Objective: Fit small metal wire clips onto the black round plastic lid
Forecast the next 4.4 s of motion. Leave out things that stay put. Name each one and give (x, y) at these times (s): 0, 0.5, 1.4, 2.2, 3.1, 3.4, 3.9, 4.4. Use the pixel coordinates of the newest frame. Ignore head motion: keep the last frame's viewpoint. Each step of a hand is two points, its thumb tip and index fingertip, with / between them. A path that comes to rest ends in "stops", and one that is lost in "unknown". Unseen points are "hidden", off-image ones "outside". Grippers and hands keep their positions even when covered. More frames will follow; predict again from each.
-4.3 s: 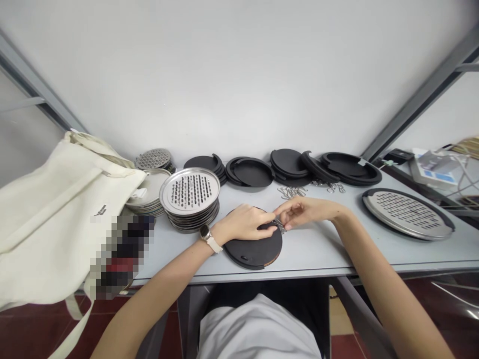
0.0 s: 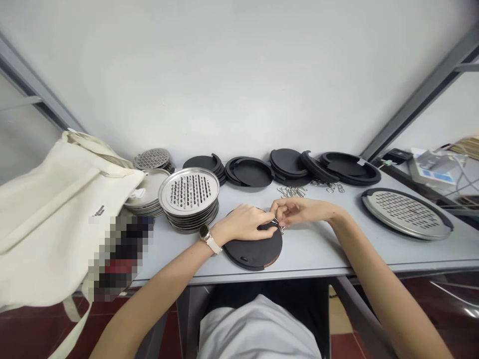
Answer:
right hand: (285, 226)/(275, 221) (279, 221)/(284, 227) (281, 223)/(283, 226) (276, 217)/(283, 226) (274, 222)/(284, 230) (274, 221)/(279, 231) stops

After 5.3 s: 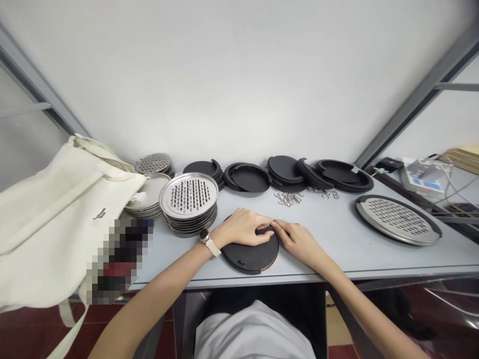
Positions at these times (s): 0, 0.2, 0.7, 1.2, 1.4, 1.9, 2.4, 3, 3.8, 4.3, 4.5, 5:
left hand: (271, 234)/(260, 232) (271, 234)/(261, 232) (271, 234)/(262, 231) (271, 234)/(268, 226) (270, 234)/(268, 228) (271, 234)/(267, 230) (270, 228)/(266, 219) (268, 234)/(268, 227) stops
right hand: (274, 224)/(269, 233) (273, 225)/(269, 233) (274, 226)/(271, 234) (275, 227)/(274, 238) (275, 227)/(275, 239) (275, 227)/(276, 240) (277, 223)/(287, 239) (275, 227)/(283, 239) (273, 227)/(276, 242) (274, 229)/(277, 242) (274, 228)/(280, 244) (275, 227)/(284, 245)

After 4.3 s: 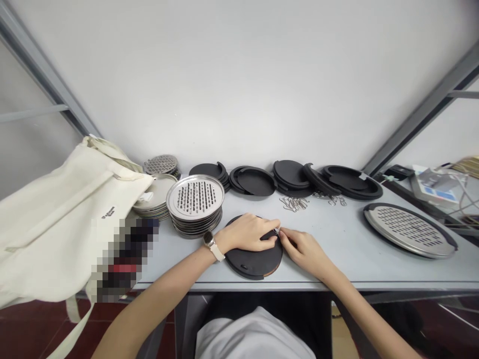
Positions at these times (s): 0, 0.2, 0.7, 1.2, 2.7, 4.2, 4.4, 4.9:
right hand: (280, 234)/(283, 247) (280, 233)/(285, 250) (280, 231)/(289, 250) (280, 232)/(287, 251) (279, 234)/(287, 251) (280, 233)/(286, 252) (280, 233)/(285, 253) (282, 234)/(295, 249)

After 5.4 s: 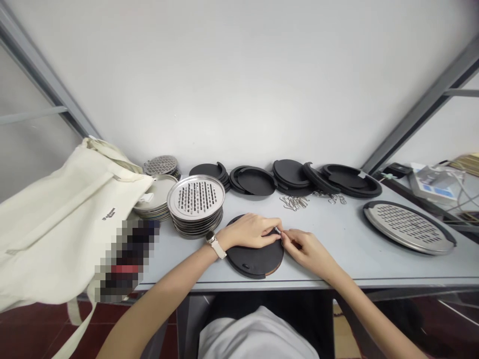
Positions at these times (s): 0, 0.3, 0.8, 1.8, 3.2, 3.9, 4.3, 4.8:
left hand: (277, 238)/(278, 233) (278, 238)/(279, 233) (278, 237)/(279, 229) (279, 237)/(276, 232) (278, 237)/(277, 233) (279, 236)/(285, 223) (278, 236)/(279, 230) (279, 236)/(278, 230)

